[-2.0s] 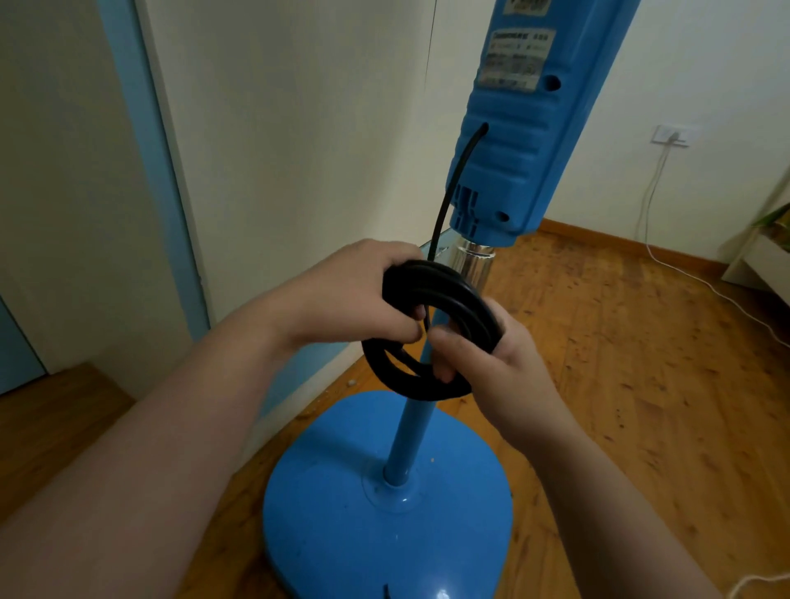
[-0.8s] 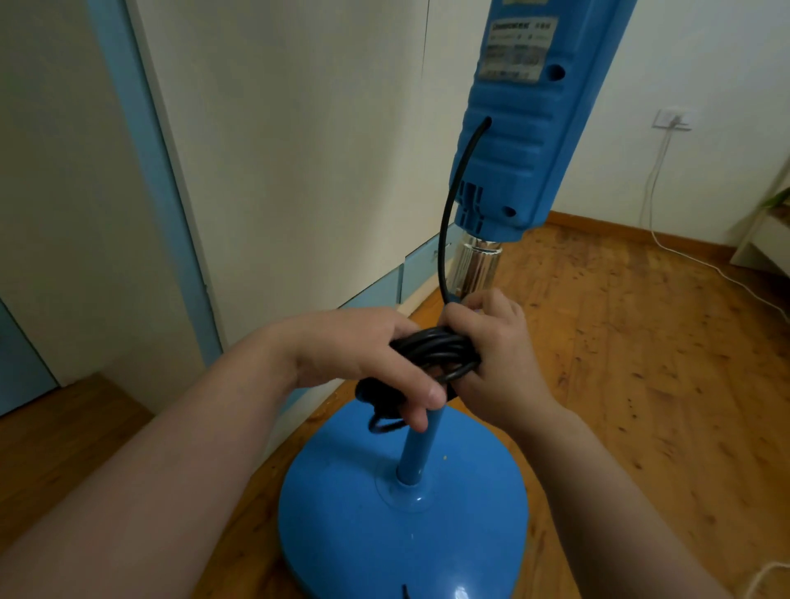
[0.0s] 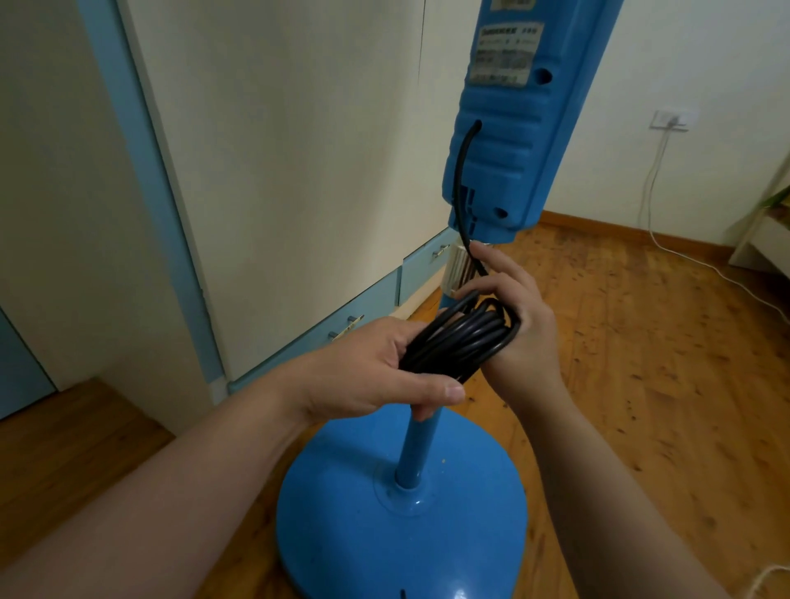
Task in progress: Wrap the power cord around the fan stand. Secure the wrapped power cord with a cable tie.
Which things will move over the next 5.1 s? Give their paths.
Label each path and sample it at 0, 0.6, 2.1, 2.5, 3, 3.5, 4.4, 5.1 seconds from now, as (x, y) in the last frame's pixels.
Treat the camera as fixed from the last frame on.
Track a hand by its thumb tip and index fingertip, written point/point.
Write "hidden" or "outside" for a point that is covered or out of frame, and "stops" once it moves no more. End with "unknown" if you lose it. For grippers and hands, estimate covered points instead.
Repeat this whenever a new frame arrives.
coiled black power cord: (457, 343) (437, 362) (475, 365) (476, 369) (465, 368) (454, 365) (456, 372) (457, 386)
black cable tie: (402, 594) (402, 594) (402, 594) outside outside (485, 539) (524, 516) (472, 530)
left hand: (458, 392)/(449, 383) (491, 347)/(443, 380) (500, 363)/(500, 399) (506, 364)/(507, 399) (496, 363)/(497, 400) (482, 362)/(480, 400) (488, 356)/(483, 406) (434, 342)/(456, 378)
right hand: (448, 307)/(450, 293) (449, 307)/(455, 309) (476, 519)/(475, 520) outside outside (459, 470)/(457, 490) (475, 391)/(469, 410) (456, 387)/(466, 406)

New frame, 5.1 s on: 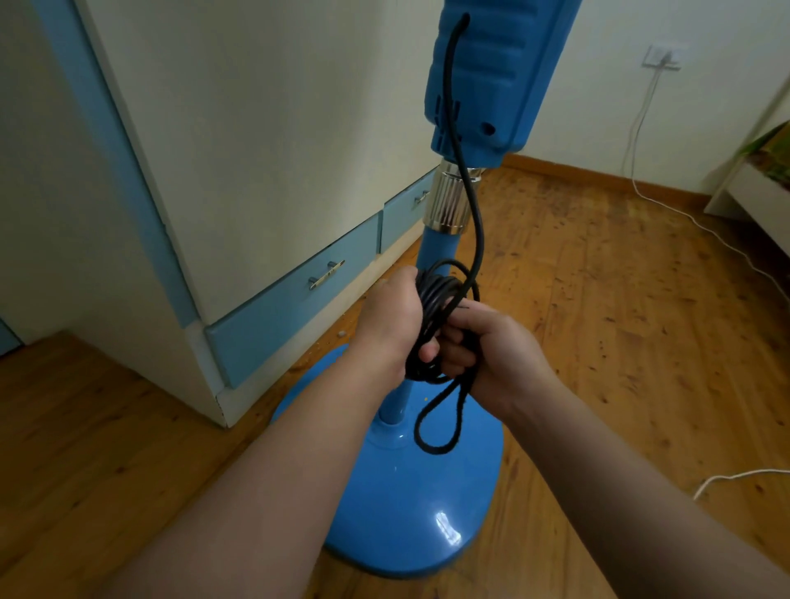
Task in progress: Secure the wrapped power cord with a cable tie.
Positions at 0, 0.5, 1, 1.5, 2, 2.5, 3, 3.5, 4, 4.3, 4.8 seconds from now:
coiled black power cord: (438, 315) (443, 310) (451, 302) (456, 305) (463, 335) (462, 340) (476, 351) (463, 357) (439, 348) (420, 344) (397, 332)
black cable tie: (452, 408) (472, 405) (489, 398) (497, 364) (491, 223) (483, 212) (480, 205) (443, 248) (410, 257) (399, 250) (356, 230)
left hand: (415, 272)/(437, 306) (401, 288)/(417, 274) (410, 279)/(418, 258) (428, 267)/(459, 273) (452, 275)/(474, 302) (465, 297)/(454, 298) (483, 296)/(493, 278) (453, 282)/(462, 301) (414, 273)/(431, 285) (399, 257)/(415, 274) (377, 245)/(393, 266)
right hand: (438, 316)/(447, 331) (442, 330)/(438, 342) (474, 298)/(468, 320) (439, 256)/(445, 279) (506, 163)/(481, 187) (494, 177)/(478, 176) (519, 140)/(487, 159) (457, 182)/(436, 198) (425, 258)/(407, 248) (421, 275)/(417, 271) (396, 295)/(385, 291)

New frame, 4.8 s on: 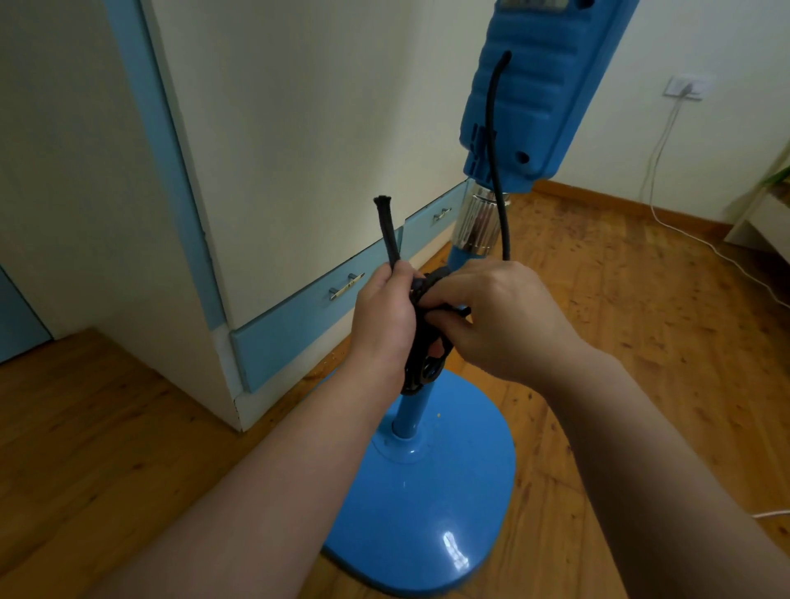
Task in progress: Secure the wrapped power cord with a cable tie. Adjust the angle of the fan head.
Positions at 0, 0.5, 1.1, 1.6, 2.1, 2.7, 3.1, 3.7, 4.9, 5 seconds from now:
blue pedestal fan: (536, 95) (536, 95) (536, 95) (536, 95) (536, 95) (536, 95) (536, 95) (536, 95) outside outside
coiled black power cord: (426, 346) (429, 341) (421, 338) (429, 333) (449, 352) (447, 351) (440, 350) (442, 343) stops
black cable tie: (394, 247) (405, 253) (436, 282) (452, 301) (472, 308) (468, 322) (459, 321) (448, 308) hidden hidden
left hand: (408, 261)/(424, 282) (426, 275)/(439, 290) (415, 274)/(425, 283) (409, 257)/(430, 279) (407, 234)/(407, 259) (400, 258)/(382, 262) (395, 249)/(378, 266) (403, 230)/(398, 283) outside unknown
right hand: (426, 311)/(415, 306) (430, 300)/(418, 291) (491, 246)/(478, 265) (556, 233)/(558, 258) (500, 313)/(507, 323) (499, 313)/(533, 341) (491, 322)/(517, 349) (523, 262)/(511, 276) outside outside

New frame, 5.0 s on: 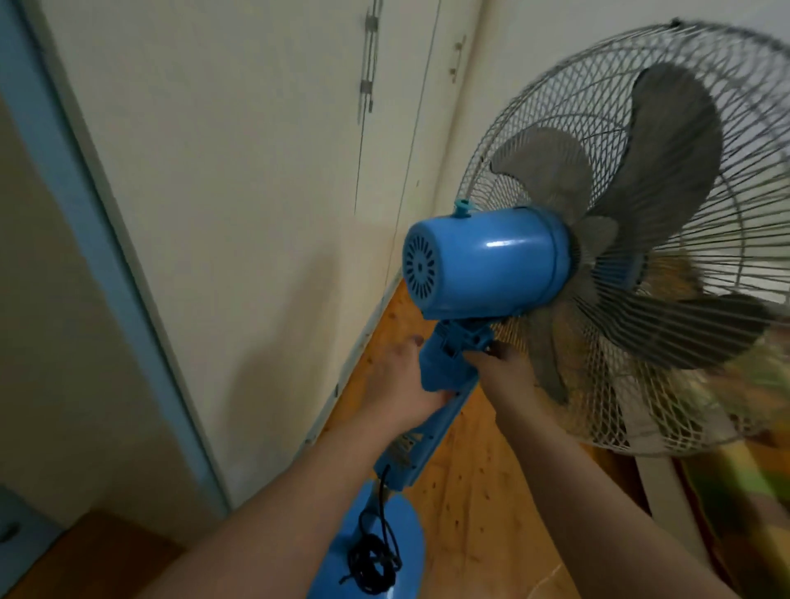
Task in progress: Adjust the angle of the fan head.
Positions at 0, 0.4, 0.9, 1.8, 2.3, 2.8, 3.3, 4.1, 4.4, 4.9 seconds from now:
blue pedestal fan: (426, 426) (429, 421) (436, 403) (437, 408) (457, 363) (500, 307) (513, 267) (496, 213) (497, 192) (497, 174)
coiled black power cord: (373, 562) (373, 562) (376, 559) (375, 554) (392, 484) (443, 409) (469, 344) (462, 261) (471, 236) (477, 206)
left hand: (458, 382)/(429, 340) (447, 406)/(402, 340) (472, 399)/(441, 345) (469, 391)/(445, 334) (488, 344)/(481, 292) (539, 271)/(525, 219) (545, 235)/(534, 194) (520, 185)/(506, 159) (519, 168)/(515, 139) (514, 153)/(510, 125)
right hand: (465, 345)/(472, 337) (447, 349)/(460, 334) (433, 342)/(453, 330) (439, 349)/(462, 334) (463, 293)/(487, 283) (509, 227)/(529, 222) (523, 194)/(538, 190) (504, 154)/(515, 152) (505, 140)/(514, 140) (502, 128)/(510, 128)

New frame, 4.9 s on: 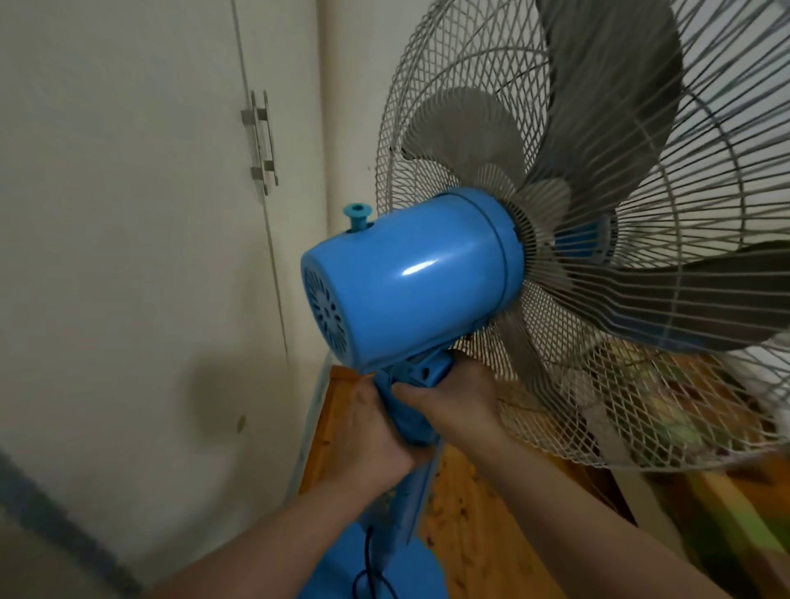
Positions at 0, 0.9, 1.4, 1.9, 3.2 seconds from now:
blue pedestal fan: (407, 488) (419, 320) (410, 272) (399, 264) (398, 264)
coiled black power cord: (372, 584) (402, 366) (391, 306) (380, 299) (375, 301)
left hand: (442, 446)/(411, 374) (438, 301)/(407, 274) (424, 266)/(404, 242) (405, 267)/(398, 262) (402, 265)/(383, 255)
right hand: (389, 386)/(411, 377) (406, 274)/(418, 271) (400, 246)/(412, 242) (391, 246)/(400, 248) (399, 238)/(409, 240)

